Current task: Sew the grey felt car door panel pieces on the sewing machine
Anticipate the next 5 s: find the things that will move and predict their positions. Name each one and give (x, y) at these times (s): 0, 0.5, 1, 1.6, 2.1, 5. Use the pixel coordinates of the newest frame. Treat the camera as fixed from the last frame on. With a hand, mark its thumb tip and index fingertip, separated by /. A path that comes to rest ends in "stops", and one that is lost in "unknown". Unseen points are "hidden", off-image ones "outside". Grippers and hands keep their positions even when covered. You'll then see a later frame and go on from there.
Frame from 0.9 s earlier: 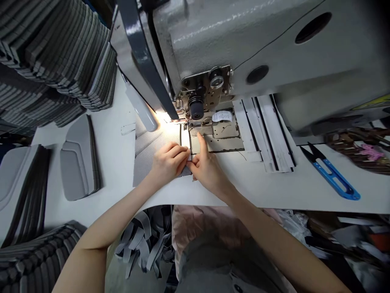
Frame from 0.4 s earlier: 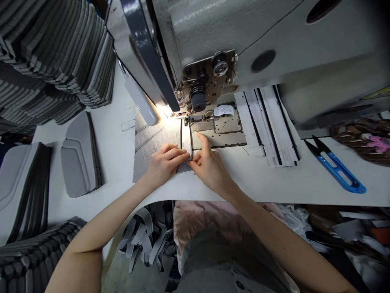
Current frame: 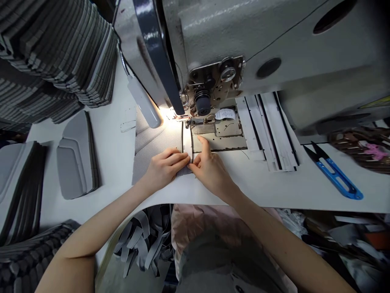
grey felt panel with white edge strip: (160, 147) (160, 137) (159, 130) (159, 124) (157, 119) hidden
left hand: (183, 162)/(193, 159) (180, 150)/(191, 148) (180, 140)/(189, 140) (180, 139)/(188, 136) (179, 129)/(185, 130) (203, 209)/(206, 207)
right hand: (193, 164)/(196, 137) (193, 150)/(195, 124) (195, 146)/(192, 152) (197, 142)/(187, 134) (200, 141)/(191, 140) unknown

